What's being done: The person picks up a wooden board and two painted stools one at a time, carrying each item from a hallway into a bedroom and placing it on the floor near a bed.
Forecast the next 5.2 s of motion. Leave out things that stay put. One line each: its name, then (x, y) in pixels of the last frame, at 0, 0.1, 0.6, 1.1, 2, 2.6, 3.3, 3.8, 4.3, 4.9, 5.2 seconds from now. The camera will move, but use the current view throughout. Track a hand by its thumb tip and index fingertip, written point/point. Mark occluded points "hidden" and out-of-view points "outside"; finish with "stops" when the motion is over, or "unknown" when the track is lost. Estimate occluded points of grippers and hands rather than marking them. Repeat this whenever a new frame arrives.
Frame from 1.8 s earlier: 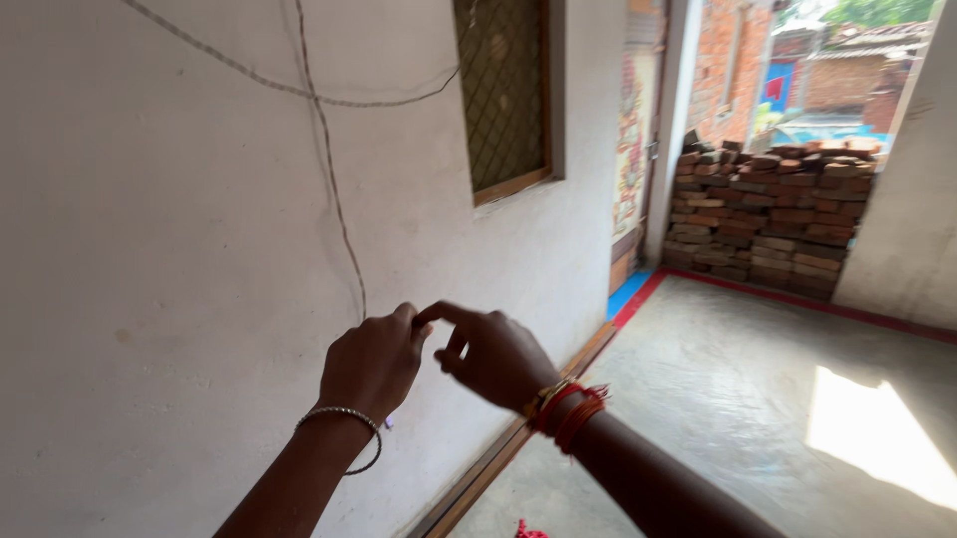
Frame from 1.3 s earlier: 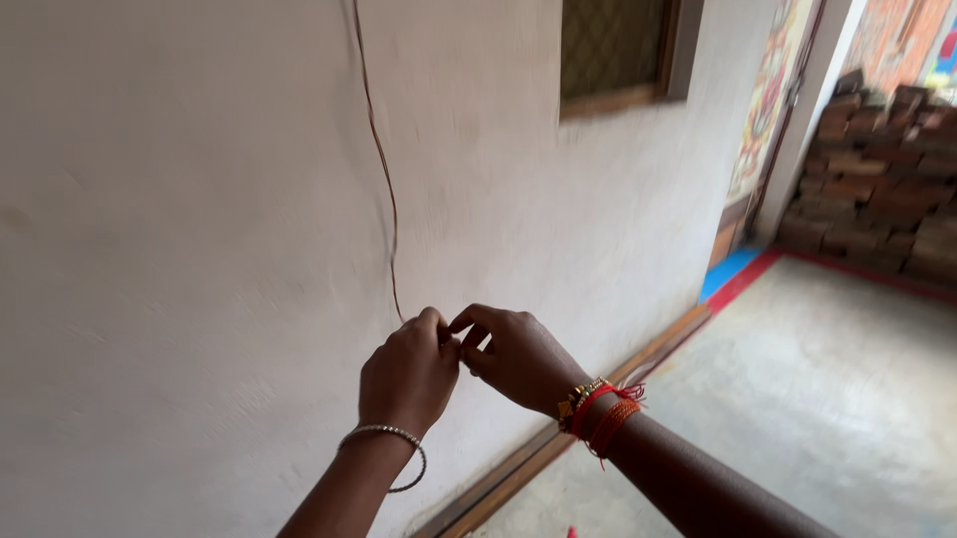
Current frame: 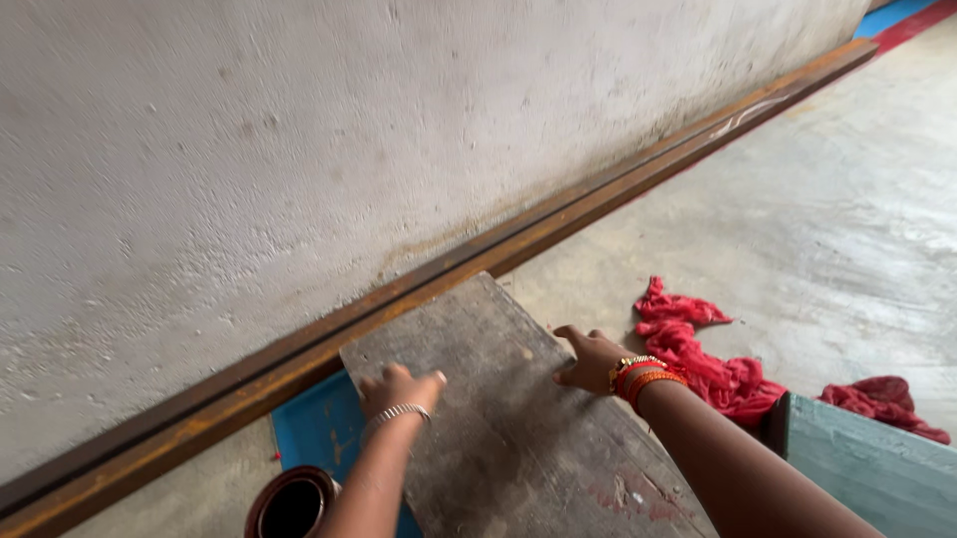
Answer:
worn dark brown wooden board: (516, 441) (510, 441) (496, 438) (518, 414) (583, 313) (718, 295) (677, 248) outside hidden hidden hidden
left hand: (440, 377)/(399, 372) (421, 370)/(385, 363) (419, 409)/(347, 428) (408, 368)/(373, 393) (446, 256)/(420, 276) (617, 186)/(566, 90) (540, 223)/(547, 163) (575, 196)/(626, 126) unknown
right hand: (555, 378)/(559, 331) (547, 380)/(561, 338) (535, 389)/(573, 349) (574, 369)/(601, 349) (643, 265)/(666, 258) (710, 185)/(772, 130) (646, 247)/(632, 196) (758, 222)/(711, 138) unknown

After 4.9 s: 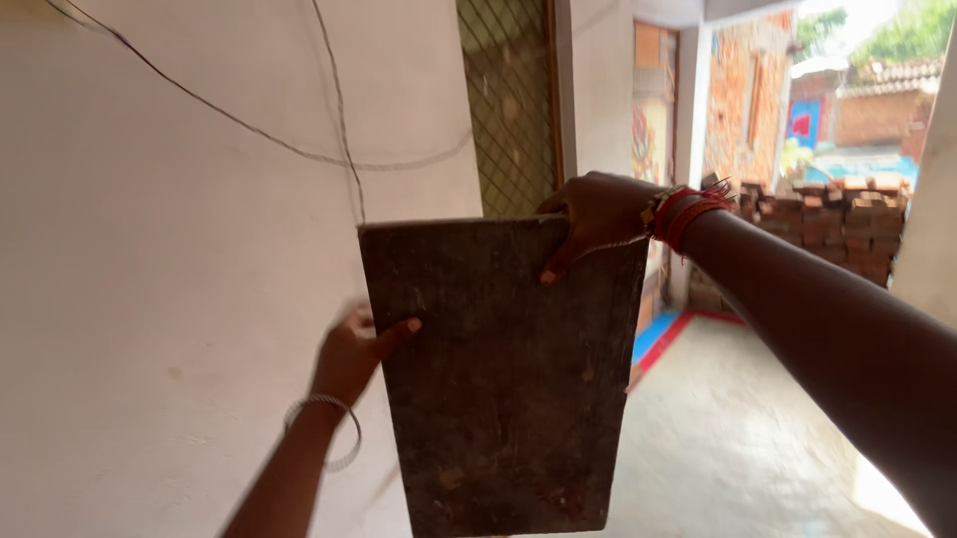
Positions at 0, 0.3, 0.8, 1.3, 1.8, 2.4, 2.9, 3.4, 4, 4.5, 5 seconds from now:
worn dark brown wooden board: (505, 381) (472, 379) (382, 466) outside outside hidden hidden hidden hidden hidden hidden
left hand: (418, 325)/(390, 300) (378, 264)/(372, 293) (283, 311)/(263, 352) outside unknown
right hand: (552, 281)/(540, 232) (545, 220)/(602, 98) (504, 330)/(495, 336) (115, 487)/(186, 445) outside outside unknown

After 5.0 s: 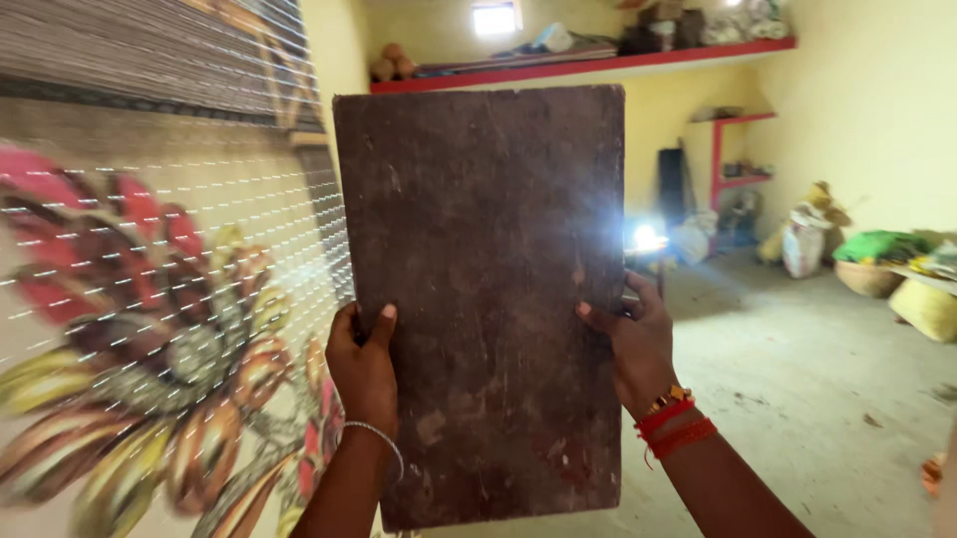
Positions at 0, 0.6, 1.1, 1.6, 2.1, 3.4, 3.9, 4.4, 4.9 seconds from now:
worn dark brown wooden board: (489, 311) (531, 308) (576, 272) (576, 250) (533, 236) (492, 219) (480, 227) (486, 268) (481, 294)
left hand: (390, 307)/(379, 302) (441, 304)/(432, 298) (499, 270)/(488, 266) (502, 241)/(490, 241) (471, 230)/(456, 232) (445, 210)/(436, 210) (435, 218)/(430, 223) (446, 255)/(439, 260) (441, 291)/(433, 299)
right hand: (583, 310)/(606, 270) (622, 318)/(651, 284) (660, 277)/(684, 246) (647, 250)/(662, 226) (592, 229)/(606, 208) (534, 205)/(538, 193) (520, 214)/(531, 206) (526, 258)/(533, 255) (525, 292)/(537, 282)

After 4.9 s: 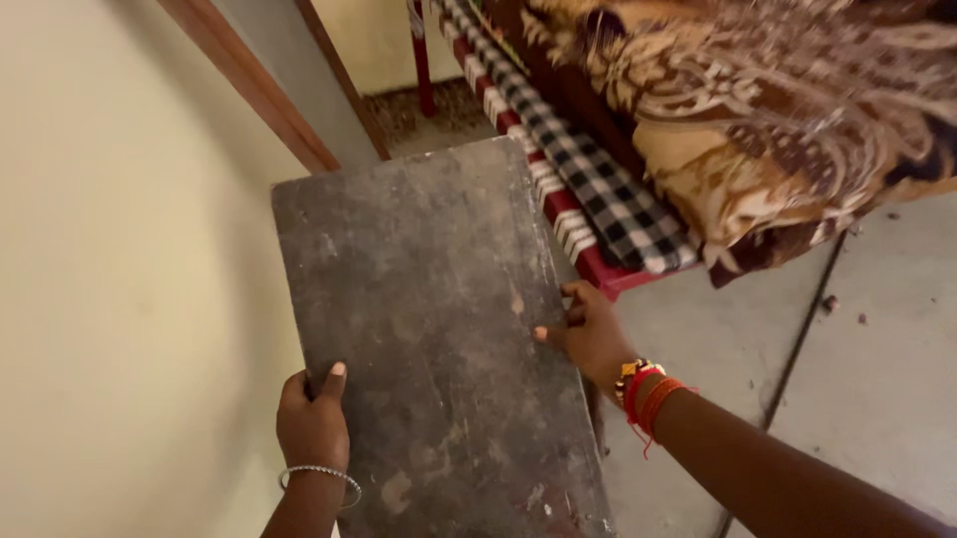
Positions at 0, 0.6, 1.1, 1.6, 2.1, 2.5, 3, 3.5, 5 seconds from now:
worn dark brown wooden board: (437, 351) (446, 371) (450, 361) (479, 352) (499, 352) (487, 340) (459, 331) (457, 333) (475, 278)
green painted low stool: hidden hidden outside outside outside outside hidden hidden (417, 337)
left hand: (339, 364)/(327, 374) (352, 371)/(333, 382) (362, 360)/(333, 372) (423, 300)/(410, 309) (474, 414)/(468, 353) (466, 404)/(412, 351) (442, 404)/(378, 375) (431, 395)/(378, 379) (371, 312)/(352, 330)
right hand: (539, 332)/(558, 294) (571, 336)/(592, 289) (552, 323)/(570, 284) (528, 330)/(535, 293) (537, 416)/(549, 342) (529, 403)/(570, 320) (509, 385)/(546, 308) (515, 371)/(572, 323) (558, 289)/(559, 318)

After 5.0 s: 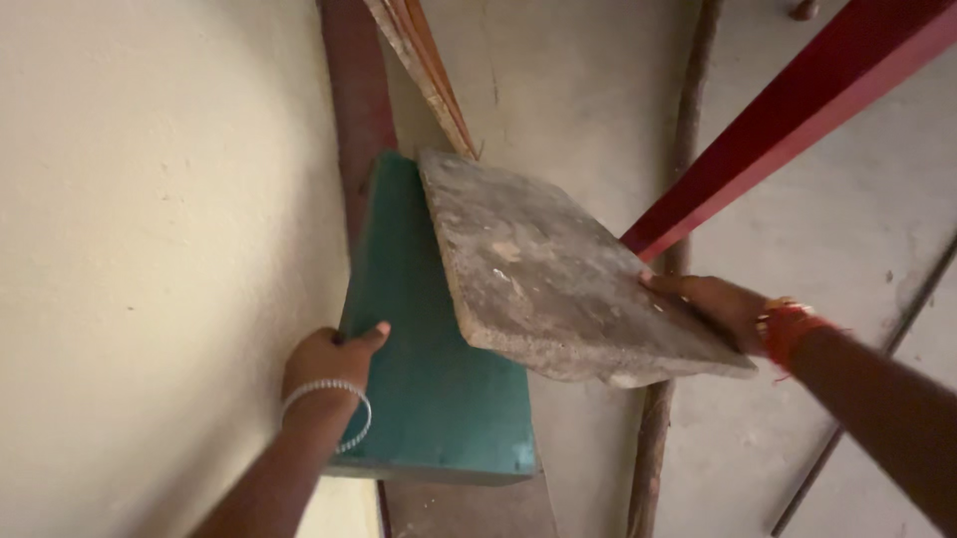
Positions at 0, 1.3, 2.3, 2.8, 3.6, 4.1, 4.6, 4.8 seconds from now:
worn dark brown wooden board: (553, 276) (506, 297) (498, 313) stops
green painted low stool: (426, 344) (446, 237) (512, 219) (523, 195) (479, 199) (466, 200) (470, 190) (462, 188)
left hand: (384, 330)/(353, 355) (411, 237)/(394, 263) (450, 249)/(434, 278) (464, 214)/(448, 246) (417, 250)/(416, 294) (412, 274)/(399, 302) (486, 291)/(433, 248) (474, 297)/(424, 250)
right hand: (648, 280)/(641, 314) (556, 371)/(559, 361) (557, 253)/(557, 270) (562, 219)/(585, 235) (521, 245)/(542, 223) (509, 250)/(526, 226) (497, 288)/(531, 228) (486, 295)/(519, 227)

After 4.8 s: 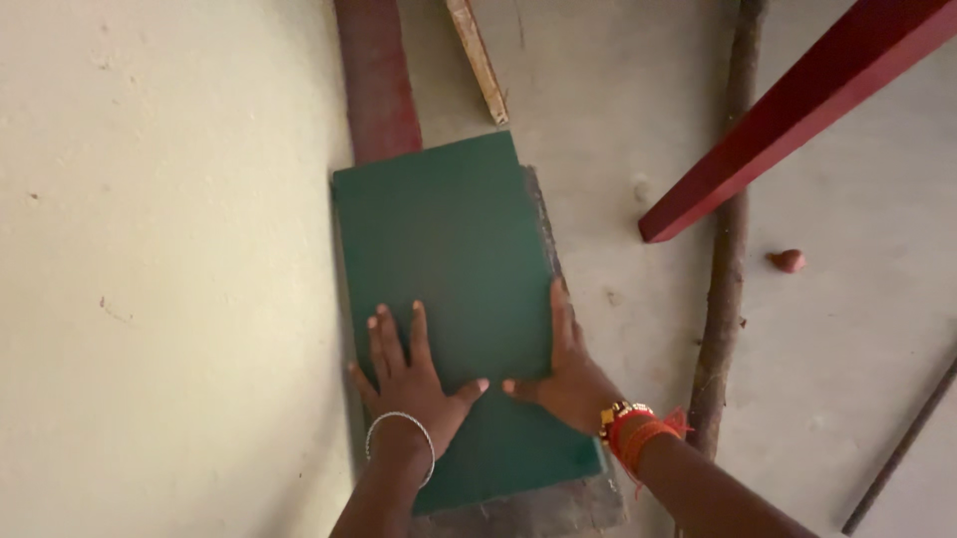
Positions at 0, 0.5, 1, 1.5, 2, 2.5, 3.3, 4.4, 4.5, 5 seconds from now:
green painted low stool: (458, 317) (441, 370) stops
left hand: (484, 384)/(415, 302) (423, 380)/(375, 323) (401, 256)/(358, 232) (435, 76)/(407, 36) outside outside outside (99, 114)/(157, 84) (77, 130)/(134, 79) unknown
right hand: (503, 386)/(562, 276) (479, 407)/(484, 292) (472, 272)/(426, 172) (541, 110)/outside outside outside outside (129, 112)/outside (106, 130)/outside unknown

